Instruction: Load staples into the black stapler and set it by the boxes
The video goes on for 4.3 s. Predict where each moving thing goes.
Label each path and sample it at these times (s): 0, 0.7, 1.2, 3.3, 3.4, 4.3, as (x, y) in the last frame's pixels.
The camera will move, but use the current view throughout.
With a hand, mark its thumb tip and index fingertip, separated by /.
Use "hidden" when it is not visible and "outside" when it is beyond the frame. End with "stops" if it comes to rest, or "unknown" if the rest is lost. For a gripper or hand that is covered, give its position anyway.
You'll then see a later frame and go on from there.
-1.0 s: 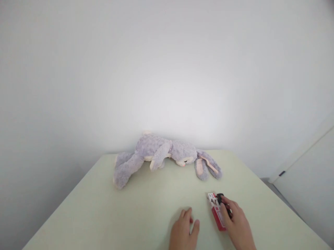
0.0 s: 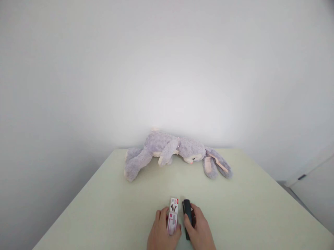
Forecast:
black stapler: (187, 217) (196, 220) (197, 223) (188, 217) stops
small white box with black picture: (193, 201) (176, 203) stops
red and white box with staples picture: hidden (171, 228) (171, 228) hidden (180, 245) (178, 238)
pink-bordered staple box: (190, 211) (158, 196) stops
pink-bordered staple box: hidden (147, 217) (151, 223) (145, 225) stops
right hand: (187, 214)/(186, 204) (195, 218)/(197, 207) (196, 226)/(197, 212) unknown

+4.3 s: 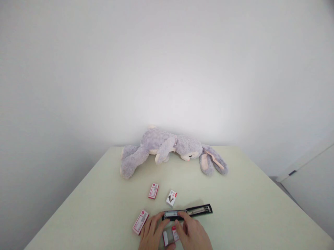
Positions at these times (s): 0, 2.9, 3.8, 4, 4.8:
black stapler: (186, 212) (181, 212) (191, 216) (191, 217) (135, 213)
small white box with black picture: (172, 198) (172, 198) (172, 198) (176, 197) (129, 201)
red and white box with staples picture: (175, 234) hidden (169, 217) (163, 217) (138, 219)
pink-bordered staple box: (153, 191) (153, 191) (164, 197) (168, 196) (122, 201)
right hand: (178, 222)/(177, 215) (184, 219)/(183, 212) (190, 215)/(194, 215) (190, 209)/(190, 212) (134, 210)/(134, 207)

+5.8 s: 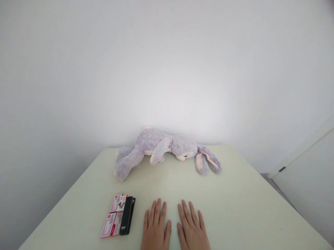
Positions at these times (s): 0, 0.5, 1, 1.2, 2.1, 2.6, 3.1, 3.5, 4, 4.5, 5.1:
black stapler: (127, 215) (127, 215) (127, 215) (127, 215) (127, 215) (127, 215) (156, 209) (164, 202) (175, 199) stops
red and white box with staples picture: (116, 224) (116, 224) (116, 224) (116, 224) (116, 224) (116, 224) (116, 224) (116, 224) (116, 224) (162, 233) (172, 229)
right hand: (180, 224)/(179, 206) (179, 223)/(178, 206) (179, 225)/(178, 206) (179, 225)/(179, 206) (179, 225)/(179, 206) (133, 219)/(143, 194) (164, 211)/(155, 204) (160, 203)/(162, 198) (202, 200)/(196, 196) (178, 227)/(176, 235) (183, 224)/(180, 223)

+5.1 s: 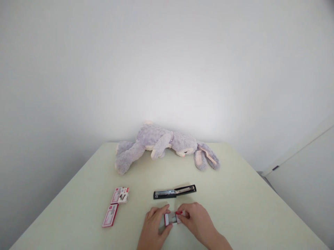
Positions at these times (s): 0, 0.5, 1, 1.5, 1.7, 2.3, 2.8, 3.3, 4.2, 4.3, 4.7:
black stapler: (174, 192) (174, 192) (174, 192) (179, 200) (182, 205) (182, 205) (183, 205) (170, 207) (174, 208) stops
red and white box with staples picture: (173, 219) (175, 217) (178, 218) (176, 221) (176, 221) (176, 221) (176, 221) (176, 221) (164, 214) stops
left hand: (169, 226)/(170, 207) (169, 227)/(170, 208) (168, 217)/(170, 211) (166, 208)/(166, 201) (170, 216)/(169, 207) (170, 215)/(169, 206) (169, 215)/(169, 206) (169, 215)/(167, 207) (166, 226)/(172, 198) (165, 228)/(171, 198) (116, 211)/(107, 205)
right hand: (182, 215)/(180, 215) (186, 215)/(182, 217) (187, 226)/(180, 219) (173, 213)/(170, 211) (174, 209)/(170, 210) (178, 208)/(176, 207) (195, 204)/(193, 204) (175, 212)/(174, 206) (175, 209)/(174, 210) stops

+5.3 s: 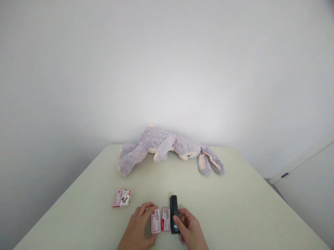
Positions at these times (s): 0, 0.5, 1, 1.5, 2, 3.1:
small white box with black picture: (125, 198) (125, 198) (125, 198) (125, 198) (125, 198) (167, 205)
pink-bordered staple box: (118, 198) (118, 198) (119, 198) (147, 228) (167, 223) (168, 225)
pink-bordered staple box: (156, 221) (168, 223) (167, 224) (167, 224) hidden hidden
left hand: (151, 234)/(159, 209) (173, 240)/(172, 218) (119, 193)/(122, 183) (141, 241)/(148, 214) (169, 237)/(170, 205) (164, 211)/(167, 210)
right hand: (175, 215)/(174, 216) (175, 219)/(174, 222) (176, 218)/(175, 218) (176, 218)/(175, 217) (179, 219)/(178, 212) (174, 237)/(177, 208)

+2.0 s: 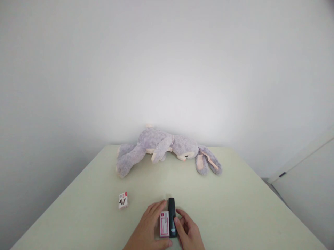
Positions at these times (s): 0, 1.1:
small white box with black picture: (123, 201) (164, 205)
left hand: (166, 238)/(167, 205) (161, 211)/(165, 211)
right hand: (177, 219)/(175, 213) (172, 238)/(174, 209)

